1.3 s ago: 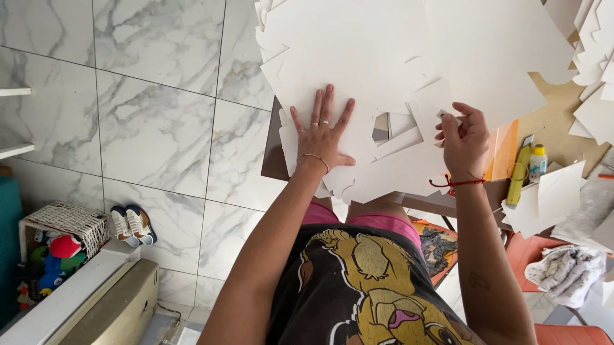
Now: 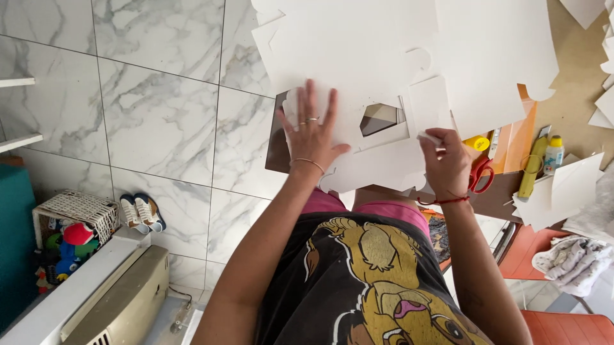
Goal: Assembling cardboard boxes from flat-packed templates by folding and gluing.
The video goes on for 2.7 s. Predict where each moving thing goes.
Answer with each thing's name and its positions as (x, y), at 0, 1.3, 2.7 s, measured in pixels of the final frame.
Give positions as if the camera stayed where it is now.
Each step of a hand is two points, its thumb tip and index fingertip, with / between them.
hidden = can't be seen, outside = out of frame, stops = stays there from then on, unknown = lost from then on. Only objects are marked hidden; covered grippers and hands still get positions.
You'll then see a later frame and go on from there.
left hand: (347, 150)/(336, 91) (386, 156)/(401, 78) (362, 171)/(355, 104)
right hand: (423, 136)/(429, 131) (405, 102)/(414, 111) (409, 152)/(414, 149)

